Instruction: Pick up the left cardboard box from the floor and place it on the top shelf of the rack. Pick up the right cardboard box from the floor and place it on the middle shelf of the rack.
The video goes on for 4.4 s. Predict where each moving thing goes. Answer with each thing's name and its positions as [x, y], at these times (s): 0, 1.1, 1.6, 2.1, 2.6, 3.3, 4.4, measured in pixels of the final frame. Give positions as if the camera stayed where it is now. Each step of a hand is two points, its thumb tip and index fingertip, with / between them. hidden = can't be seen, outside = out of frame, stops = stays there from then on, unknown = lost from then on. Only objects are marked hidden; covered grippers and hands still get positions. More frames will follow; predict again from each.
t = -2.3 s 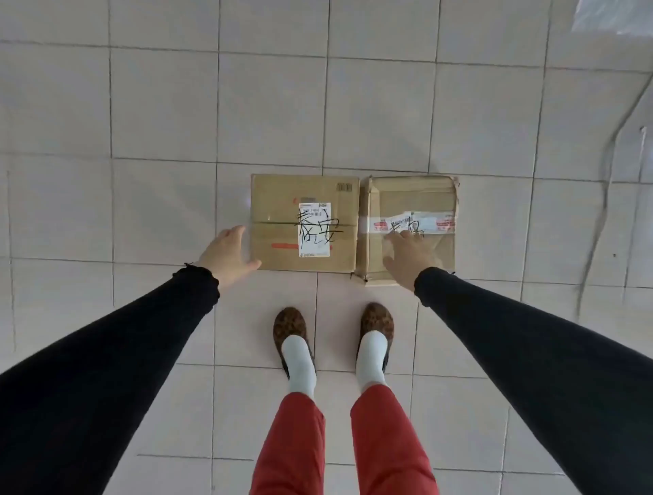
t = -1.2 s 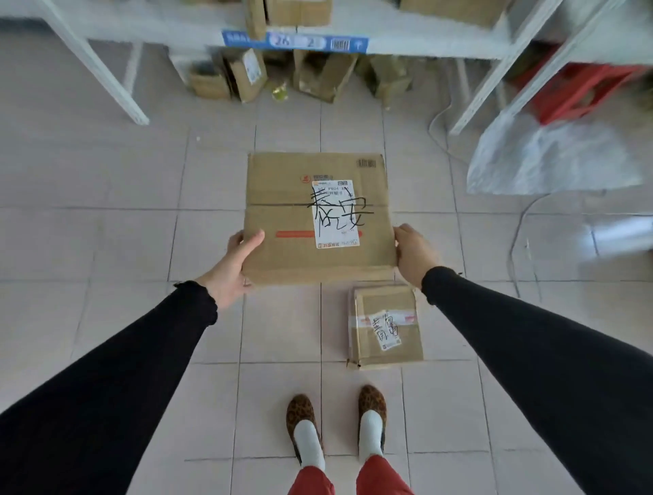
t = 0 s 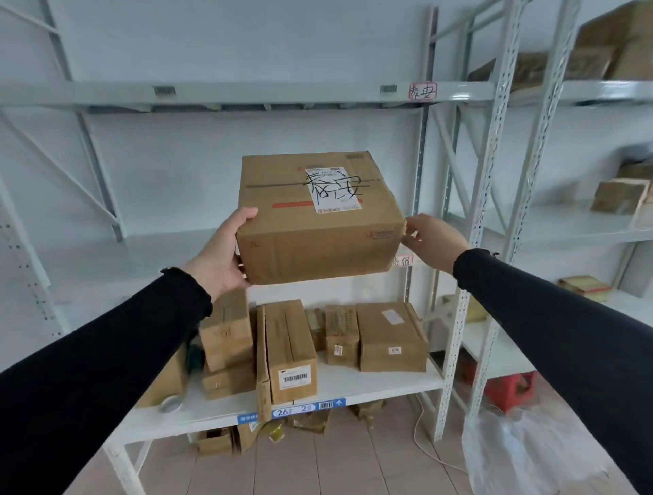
brown cardboard box with red stripe: [319, 214] [353, 50] [375, 40] [390, 52] [389, 61] [392, 73] [392, 73]
left hand: [262, 212]/[266, 223] [312, 34]/[317, 52] outside/[336, 25] [359, 47]/[338, 40] [350, 64]/[338, 40] [344, 70]/[328, 49] [295, 294]/[292, 277]
right hand: [403, 234]/[400, 230] [415, 96]/[415, 90] [421, 72]/[429, 72] [428, 70]/[436, 68] [419, 75]/[423, 86] [423, 67]/[427, 66] [359, 295]/[357, 283]

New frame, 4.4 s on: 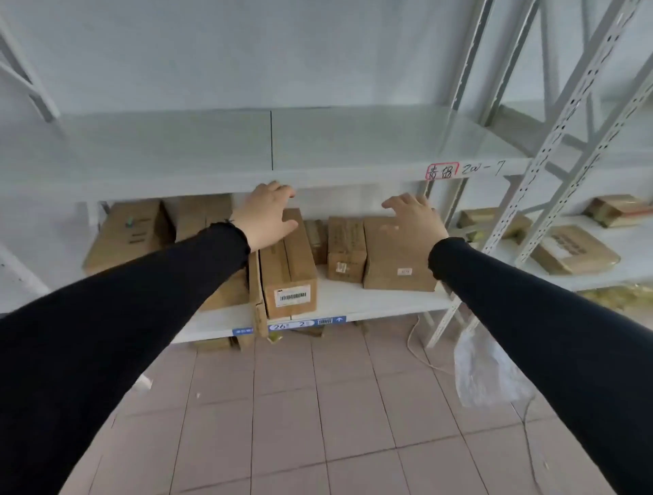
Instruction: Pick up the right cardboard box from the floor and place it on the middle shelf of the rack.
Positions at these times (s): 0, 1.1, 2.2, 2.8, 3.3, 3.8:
worn cardboard box with white and red tape: hidden outside outside outside [532, 407] [513, 232]
left hand: [296, 220]/[291, 192] outside outside outside [493, 461]/[436, 409] [469, 260]/[428, 246]
right hand: [388, 225]/[386, 206] outside outside outside [644, 447]/[610, 421] [604, 264]/[584, 246]

